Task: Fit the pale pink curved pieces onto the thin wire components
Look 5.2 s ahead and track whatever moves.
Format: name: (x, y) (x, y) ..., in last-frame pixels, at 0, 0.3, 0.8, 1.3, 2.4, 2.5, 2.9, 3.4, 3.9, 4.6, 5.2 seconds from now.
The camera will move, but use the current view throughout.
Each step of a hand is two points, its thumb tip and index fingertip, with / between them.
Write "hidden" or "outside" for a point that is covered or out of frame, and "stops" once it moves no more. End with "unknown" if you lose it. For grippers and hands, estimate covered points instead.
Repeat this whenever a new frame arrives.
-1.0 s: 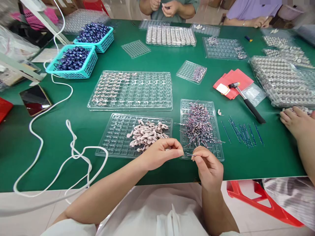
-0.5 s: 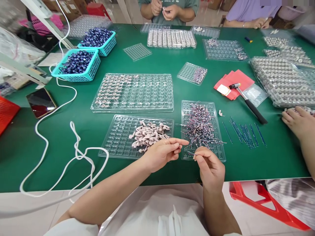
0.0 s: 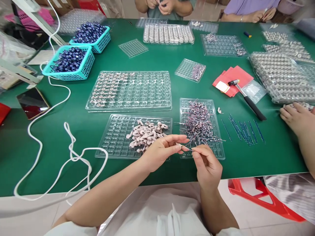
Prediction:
pale pink curved piece: (179, 146) (181, 148) (182, 147) (181, 147) (182, 148) (182, 148) (182, 149) (182, 150) (182, 150) (185, 149) (188, 150)
left hand: (184, 147)/(188, 139) (185, 147)/(188, 148) (186, 145)/(185, 150) (188, 152)/(183, 147) (186, 152)/(182, 147) (186, 152)/(182, 148) (185, 151)/(182, 149) (184, 150)/(183, 151) (184, 151)/(183, 151) (184, 151)/(185, 148) (185, 152)/(187, 150)
right hand: (195, 154)/(193, 151) (195, 155)/(193, 151) (198, 154)/(196, 153) (196, 156)/(194, 156) (193, 154)/(191, 154) (192, 155)/(190, 153) (190, 155)/(189, 154) (191, 154)/(188, 153) (190, 154)/(186, 153) (191, 153)/(188, 151) (194, 154)/(192, 152)

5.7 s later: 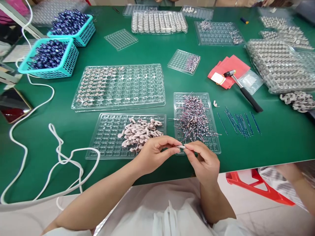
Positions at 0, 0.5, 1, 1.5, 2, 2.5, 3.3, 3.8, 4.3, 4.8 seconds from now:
pale pink curved piece: (182, 147) (182, 148) (182, 149) (182, 150) (183, 151) (182, 152) (183, 153) (181, 151) stops
left hand: (179, 149)/(182, 148) (178, 150)/(182, 149) (179, 151)/(182, 150) (178, 151)/(183, 150) (178, 151)/(184, 152) (181, 155)/(185, 151) (182, 155)/(185, 154) (182, 154)/(183, 152) (179, 146)/(184, 149) (182, 156)/(182, 148)
right hand: (188, 151)/(185, 148) (187, 152)/(184, 148) (187, 152)/(186, 150) (187, 154)/(186, 150) (187, 155)/(187, 150) (186, 156)/(185, 153) (186, 157)/(185, 155) (186, 156)/(185, 150) (188, 152)/(187, 151) (187, 152)/(186, 152)

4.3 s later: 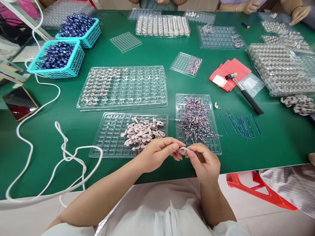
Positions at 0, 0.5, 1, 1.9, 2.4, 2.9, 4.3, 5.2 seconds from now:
thin wire component: hidden hidden hidden hidden hidden (194, 142) (185, 149) (186, 153)
left hand: (181, 145)/(185, 149) (183, 156)/(184, 148) (181, 154)/(181, 151) (101, 93)/(96, 91) (101, 91)/(101, 94) (175, 146)/(179, 137) (186, 151)/(182, 153) (183, 153)/(184, 155)
right hand: (190, 152)/(188, 151) (188, 152)/(187, 152) (184, 154)/(183, 151) (185, 156)/(184, 150) (193, 155)/(190, 149) (198, 144)/(195, 143) (188, 151)/(188, 149) (189, 156)/(189, 156)

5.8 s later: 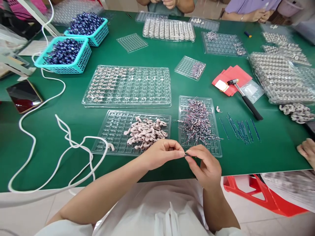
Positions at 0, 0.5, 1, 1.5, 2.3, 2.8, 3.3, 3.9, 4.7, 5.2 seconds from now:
thin wire component: (186, 154) (184, 153) (186, 154) (187, 155) (190, 151) (190, 149) stops
left hand: (187, 155)/(183, 157) (186, 152)/(181, 155) (187, 152)/(182, 156) (186, 152)/(182, 156) (177, 149)/(184, 143) (185, 145)/(184, 139) stops
right hand: (189, 159)/(188, 155) (188, 156)/(186, 157) (191, 156)/(190, 157) (193, 155)/(191, 157) (199, 154)/(197, 154) (195, 152)/(195, 152) (195, 152)/(193, 151) stops

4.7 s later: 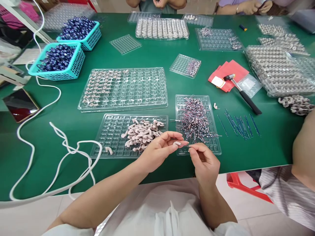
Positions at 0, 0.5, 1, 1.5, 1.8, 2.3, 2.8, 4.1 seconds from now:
pale pink curved piece: (177, 144) (177, 143) (177, 143) (178, 145) (179, 145) (179, 147) (181, 147) (184, 149)
left hand: (180, 145)/(181, 138) (180, 145)/(182, 138) (180, 144)/(181, 138) (179, 147)/(184, 141) (178, 148)/(186, 141) (178, 150)/(187, 141) (179, 147)/(182, 146) (180, 149)/(186, 151)
right hand: (192, 150)/(190, 149) (191, 151)/(190, 150) (191, 151)/(189, 150) (189, 150)/(186, 150) (188, 150)/(184, 149) (186, 151)/(181, 148) (185, 152)/(182, 148) (188, 152)/(185, 150)

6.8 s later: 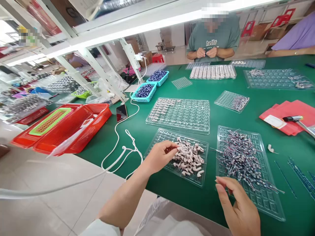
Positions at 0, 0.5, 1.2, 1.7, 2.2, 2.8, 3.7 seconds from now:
left hand: (178, 150)/(179, 151) (155, 118)/(152, 116) (160, 119)/(158, 120) (217, 174)/(223, 177) (213, 177)/(218, 179) (219, 178)/(220, 181) (223, 183)/(225, 177)
right hand: (220, 187)/(218, 182) (221, 186)/(217, 182) (249, 192)/(246, 187) (230, 183)/(226, 185) (235, 180)/(228, 177) (236, 180)/(231, 182) (238, 180)/(235, 184)

